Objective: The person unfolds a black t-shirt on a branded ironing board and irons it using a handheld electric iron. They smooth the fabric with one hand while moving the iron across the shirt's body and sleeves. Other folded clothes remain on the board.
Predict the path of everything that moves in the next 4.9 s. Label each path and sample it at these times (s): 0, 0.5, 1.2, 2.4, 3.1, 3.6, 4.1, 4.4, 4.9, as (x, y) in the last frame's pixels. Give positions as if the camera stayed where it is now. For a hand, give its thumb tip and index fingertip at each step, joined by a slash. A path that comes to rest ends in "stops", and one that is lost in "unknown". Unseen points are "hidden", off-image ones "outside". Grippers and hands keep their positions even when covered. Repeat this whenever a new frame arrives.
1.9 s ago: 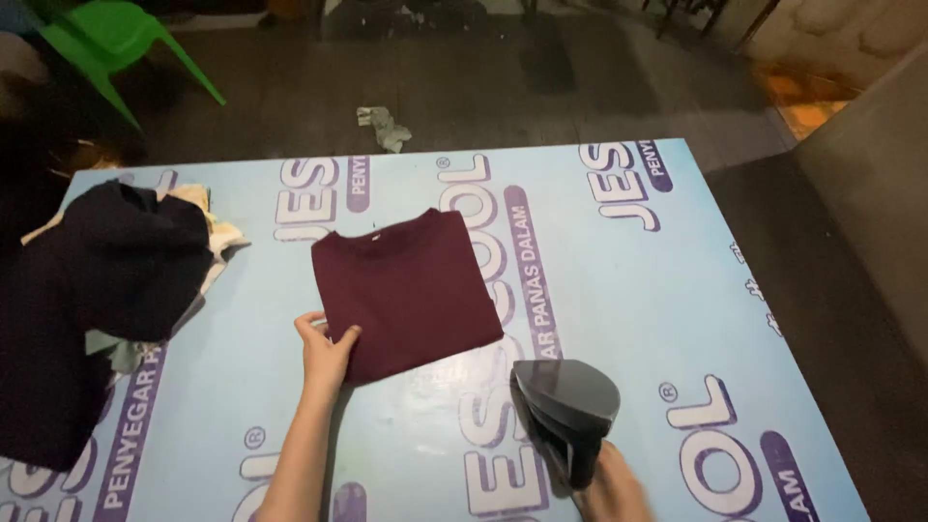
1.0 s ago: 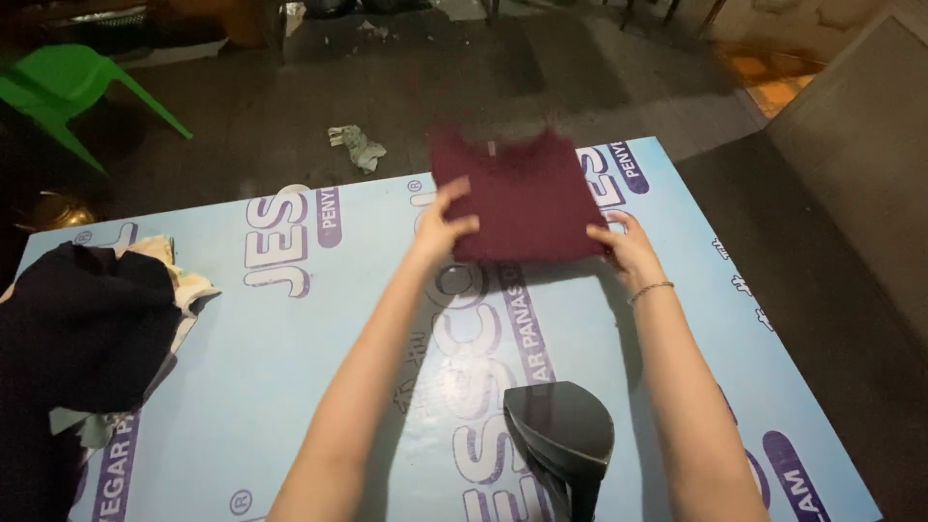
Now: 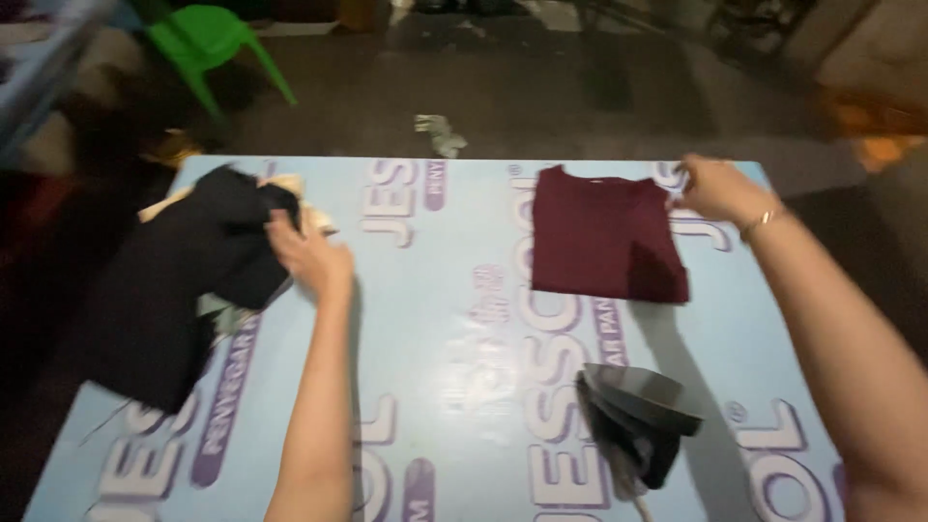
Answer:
black t-shirt: (186, 273) (207, 261) (426, 338) (428, 348) (409, 345) (387, 456) (410, 289) (414, 300) (421, 310)
left hand: (340, 244)/(306, 208) (234, 267)/(226, 274) (352, 361)/(343, 341) (370, 320)/(339, 284) (254, 291)/(242, 274) (149, 403)/(204, 362) (360, 297)/(314, 282) (380, 344)/(390, 332) (355, 360)/(391, 350)
right hand: (668, 207)/(678, 176) (401, 289)/(398, 273) (510, 292)/(523, 284) (521, 309)/(515, 283) (552, 298)/(562, 287) (643, 473)/(593, 464) (494, 300)/(506, 275) (456, 348)/(471, 349) (490, 362)/(473, 343)

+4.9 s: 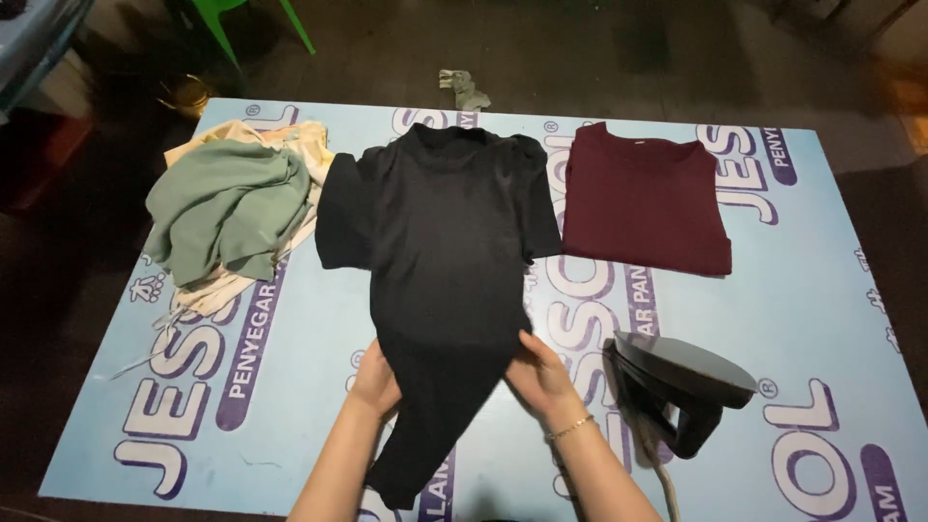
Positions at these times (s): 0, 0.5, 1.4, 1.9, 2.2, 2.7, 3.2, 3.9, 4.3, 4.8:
black t-shirt: (447, 276) (449, 304) (453, 327) (456, 312) (444, 308) (445, 308) (454, 311) (444, 303) (446, 307) (456, 294)
left hand: (379, 323)/(415, 314) (346, 386)/(350, 357) (295, 327)/(291, 322) (308, 219)/(298, 222) (291, 227)/(256, 218) (301, 215)/(276, 207) (346, 203)/(318, 177) (286, 197)/(290, 181) (292, 203)/(297, 197) (313, 226)/(280, 201)
right hand: (517, 331)/(499, 312) (561, 410)/(578, 369) (552, 346)/(547, 335) (590, 209)/(589, 212) (596, 206)/(631, 193) (605, 180)/(625, 180) (574, 194)/(597, 171) (579, 187)/(578, 190) (557, 213)/(567, 200) (580, 203)/(583, 195)

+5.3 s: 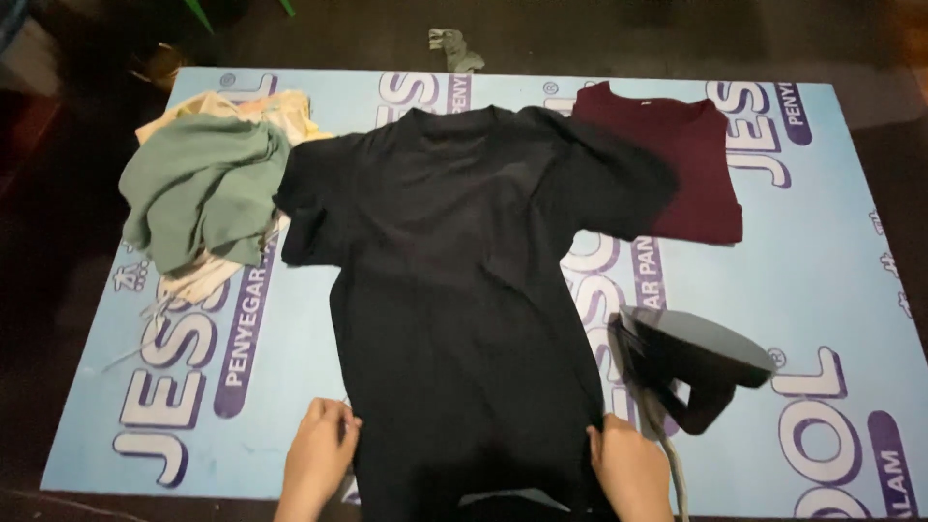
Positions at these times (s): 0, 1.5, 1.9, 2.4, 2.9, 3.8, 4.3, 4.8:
black t-shirt: (461, 304) (465, 326) (447, 308) stops
black electric iron: (693, 362) (693, 362) (693, 362) (731, 382) (553, 364) (510, 299) (536, 324) (526, 305)
left hand: (355, 420)/(351, 425) (301, 471)/(305, 439) (324, 401)/(323, 369) (342, 250)/(334, 220) (444, 256)/(437, 225) (460, 266)/(440, 235) stops
right hand: (591, 433)/(610, 437) (672, 495)/(664, 487) (683, 453)/(709, 403) (748, 402)/(749, 396) (588, 339)/(587, 352) (518, 268)/(517, 283) (548, 294)/(539, 303) (536, 263)/(527, 286)

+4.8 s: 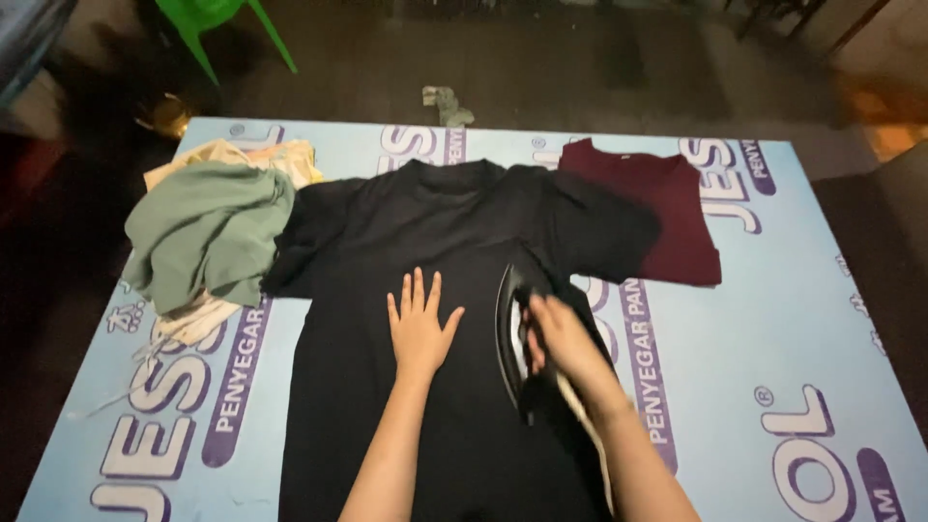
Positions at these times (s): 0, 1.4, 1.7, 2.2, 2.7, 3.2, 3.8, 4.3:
black electric iron: (523, 341) (484, 335) (463, 292) (468, 329) (483, 378) (466, 378) (456, 365) (500, 322)
left hand: (462, 309)/(438, 275) (428, 301)/(417, 274) (428, 300)/(417, 273) (420, 293)/(408, 271) (411, 298)/(405, 271) (405, 292)/(400, 270) (395, 289)/(397, 270) (427, 300)/(403, 271)
right hand: (531, 301)/(523, 324) (481, 295)/(483, 299) (459, 247)/(465, 255) (461, 286)/(461, 301) (483, 348)/(483, 346) (462, 336)/(462, 343) (441, 335)/(451, 337) (494, 281)/(506, 290)

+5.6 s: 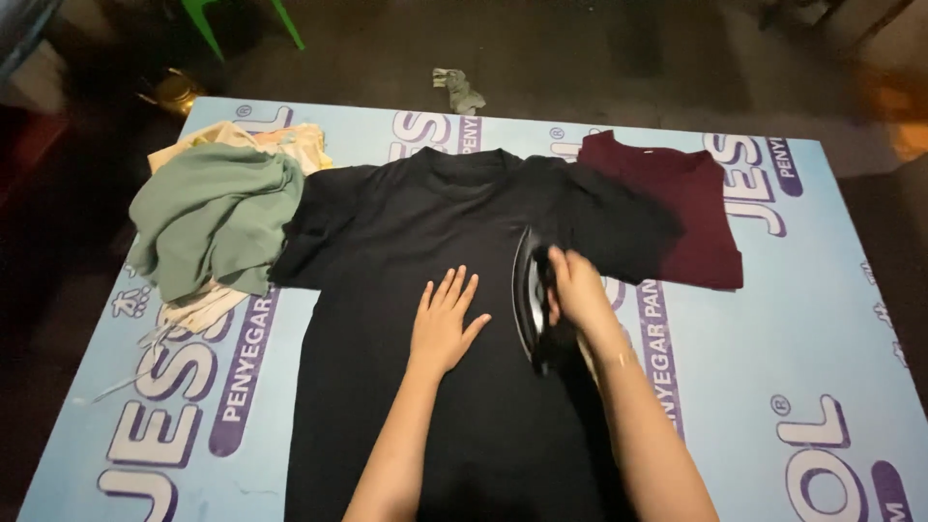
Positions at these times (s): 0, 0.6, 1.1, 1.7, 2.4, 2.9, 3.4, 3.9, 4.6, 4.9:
black electric iron: (538, 299) (541, 364) (561, 383) (545, 332) (495, 347) (457, 364) (427, 404) (423, 434) (489, 423) (485, 365)
left hand: (490, 315)/(477, 276) (478, 307)/(476, 275) (478, 308)/(475, 274) (473, 308)/(474, 275) (407, 298)/(402, 268) (394, 288)/(393, 266) (306, 275)/(326, 249) (287, 277)/(316, 251) (308, 279)/(321, 257) (351, 278)/(347, 258)
right hand: (541, 253)/(548, 282) (541, 328)/(546, 337) (569, 350)/(569, 366) (545, 285)/(549, 313) (480, 318)/(494, 325) (432, 346)/(458, 346) (409, 395)/(431, 384) (416, 449)/(432, 423) (485, 421)/(504, 398) (470, 347)/(486, 349)

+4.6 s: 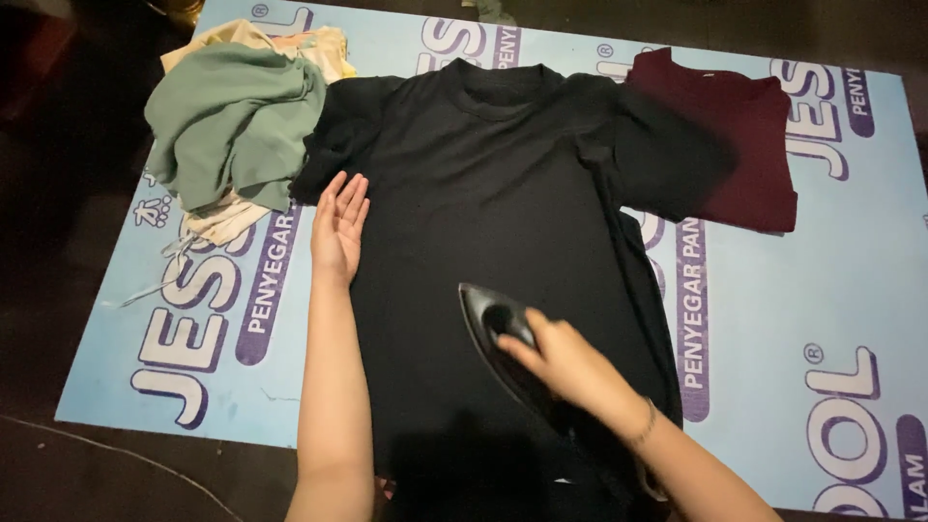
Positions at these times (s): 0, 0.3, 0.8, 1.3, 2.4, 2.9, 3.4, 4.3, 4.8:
black electric iron: (510, 348) (510, 291) (548, 304) (561, 319) (503, 209) (493, 242) (509, 285) (559, 246) (576, 297)
left hand: (329, 195)/(343, 173) (373, 198)/(369, 177) (438, 217)/(431, 189) (440, 217)/(432, 189) (445, 216)/(423, 182) (433, 215)/(416, 184) (429, 216)/(417, 183) (459, 225)/(415, 184) (458, 226)/(414, 185)
right hand: (507, 345)/(527, 326) (496, 272)/(512, 276) (556, 283)/(556, 287) (571, 301)/(581, 290) (500, 169)/(519, 173) (477, 211)/(503, 204) (511, 262)/(523, 255) (564, 211)/(572, 223) (582, 271)/(589, 283)

